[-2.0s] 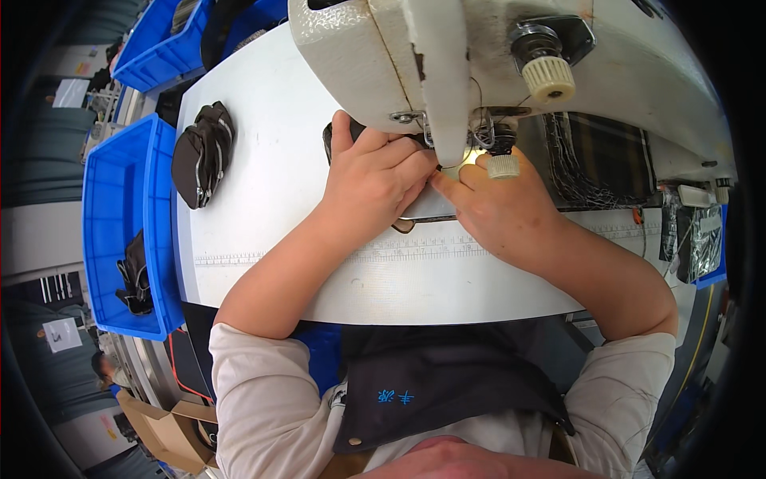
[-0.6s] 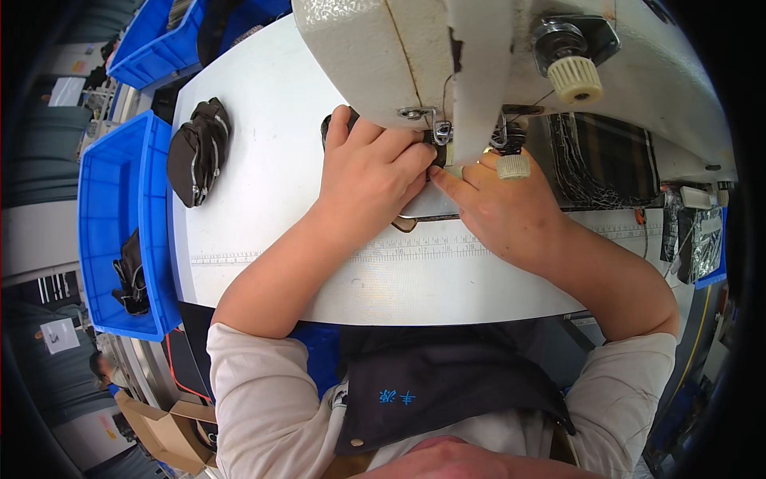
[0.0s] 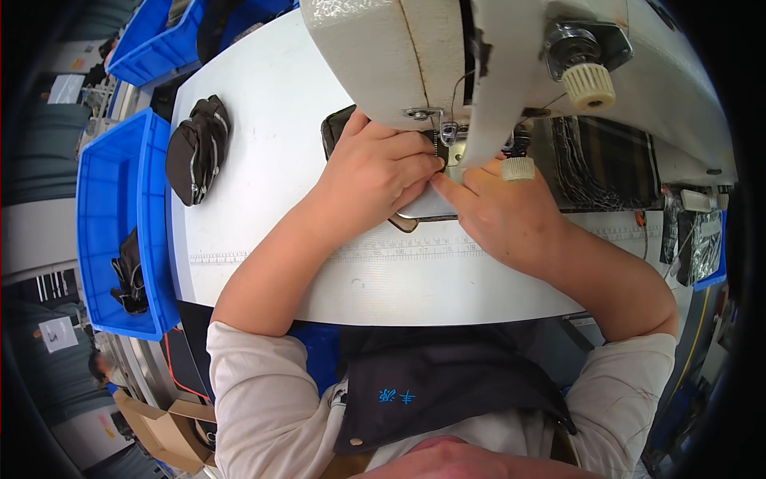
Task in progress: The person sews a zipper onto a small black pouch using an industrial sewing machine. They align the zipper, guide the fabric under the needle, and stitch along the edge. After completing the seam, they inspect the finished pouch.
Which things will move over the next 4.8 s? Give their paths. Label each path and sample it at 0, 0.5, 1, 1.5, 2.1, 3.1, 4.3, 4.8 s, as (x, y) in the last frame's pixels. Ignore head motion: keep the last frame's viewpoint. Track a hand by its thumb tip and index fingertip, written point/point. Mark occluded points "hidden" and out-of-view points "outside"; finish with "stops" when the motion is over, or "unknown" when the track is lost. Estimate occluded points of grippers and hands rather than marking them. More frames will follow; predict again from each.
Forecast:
small black zippered pouch: (376, 141) (372, 139) (371, 144) (372, 149) (371, 159) (390, 174) (399, 177) (394, 179)
left hand: (422, 177)/(439, 163) (424, 183)/(433, 171) (430, 171)/(433, 158) (427, 169)/(433, 159) (425, 170)/(434, 154) (420, 172)/(428, 151) (417, 168)/(433, 149) (417, 168)/(419, 147)
right hand: (470, 205)/(447, 182) (472, 208)/(451, 182) (473, 194)/(455, 172) (475, 192)/(457, 169) (479, 186)/(457, 157) (468, 198)/(451, 172) (463, 199)/(452, 187) (460, 198)/(443, 176)

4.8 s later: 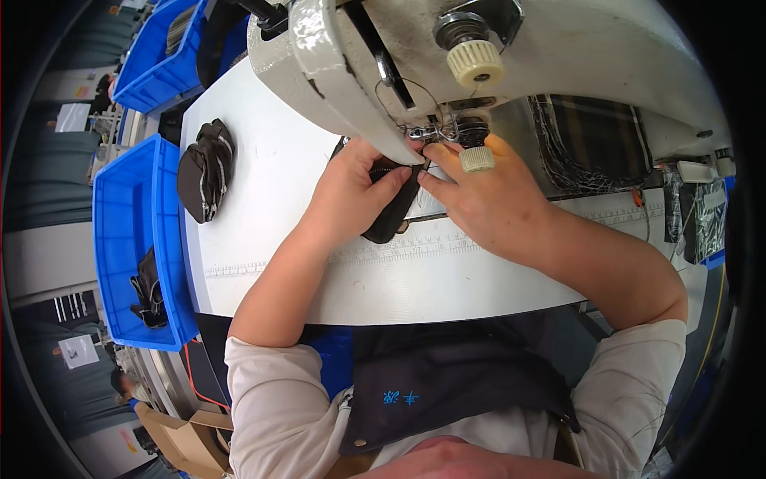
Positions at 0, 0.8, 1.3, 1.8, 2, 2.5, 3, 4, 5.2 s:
small black zippered pouch: (385, 184) (373, 178) (369, 181) (369, 178) (369, 180) (377, 177) (382, 177) (391, 167) (386, 167)
left hand: (406, 172)/(407, 152) (408, 169)/(405, 160) (415, 163)/(410, 151) (407, 179)/(422, 162) (405, 181)/(424, 162) (408, 188)/(427, 161) (419, 178)/(426, 158) (415, 243)/(431, 207) (400, 223)/(408, 207)
right hand: (450, 197)/(432, 177) (452, 195)/(439, 183) (458, 198)/(442, 186) (456, 196)/(435, 179) (459, 198)/(438, 181) (463, 194)/(441, 175) (469, 189)/(445, 166) (474, 188)/(472, 186) (453, 202)/(453, 202)

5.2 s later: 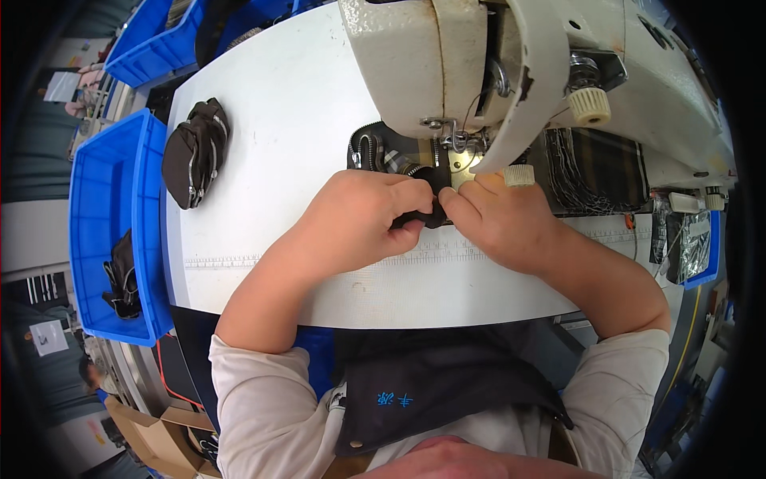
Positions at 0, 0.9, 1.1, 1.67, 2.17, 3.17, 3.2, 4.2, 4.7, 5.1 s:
small black zippered pouch: (400, 168) (398, 166) (397, 157) (394, 147) (391, 134) (349, 237) (348, 244) (396, 418) stops
left hand: (409, 226)/(420, 211) (428, 209)/(448, 177) (426, 198)/(447, 165) (428, 192)/(435, 158) (430, 179)/(438, 146) (364, 219)/(344, 206) (359, 224)/(338, 214) (385, 402)/(391, 388) (388, 398)/(390, 392) (387, 394)/(397, 387)
right hand: (461, 210)/(463, 210) (469, 227)/(469, 223) (468, 215)/(467, 212) (472, 201)/(458, 182) (478, 193)/(457, 169) (452, 193)/(449, 173) (446, 210)/(447, 185) (430, 396)/(428, 394) (468, 352)/(465, 365) (424, 402)/(428, 395)

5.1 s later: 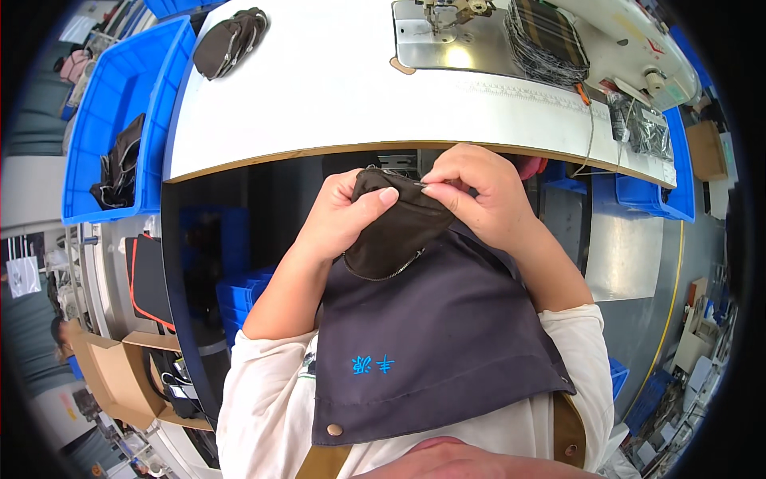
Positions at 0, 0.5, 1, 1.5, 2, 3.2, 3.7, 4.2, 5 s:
left hand: (390, 190)/(398, 193) (395, 186)/(405, 185) (396, 185)/(407, 187) (393, 185)/(404, 185) (394, 182)/(403, 184) (412, 201)/(412, 206) (402, 191)/(404, 194) (375, 176)/(385, 177) (396, 198)/(394, 203)
right hand: (428, 192)/(432, 181) (437, 167)/(443, 164) (447, 143)/(453, 150) (438, 181)/(445, 176) (450, 154)/(439, 165) (429, 176)/(429, 179) (442, 174)/(442, 184) (447, 190)/(446, 196) (452, 157)/(447, 168)

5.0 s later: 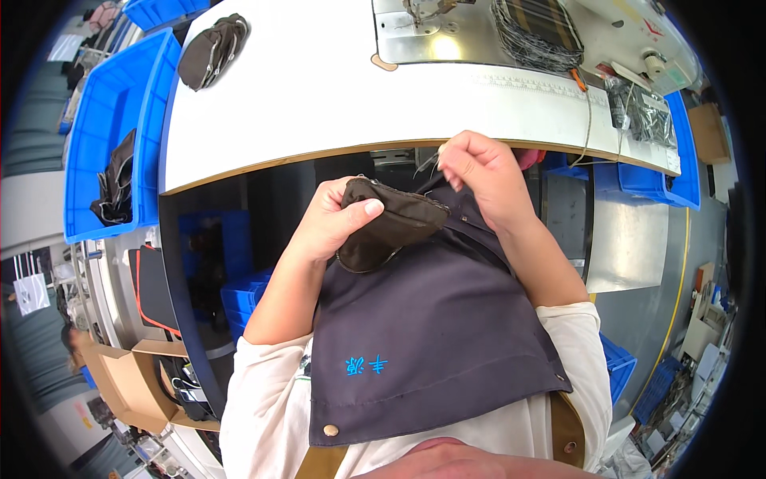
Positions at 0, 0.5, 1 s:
small black zippered pouch: (390, 223) (403, 207) (257, 138)
left hand: (381, 203)/(381, 207) (393, 219)/(397, 188) (229, 160)/(238, 147)
right hand: (438, 157)/(434, 168) (420, 178)/(424, 183) (465, 133)/(462, 147)

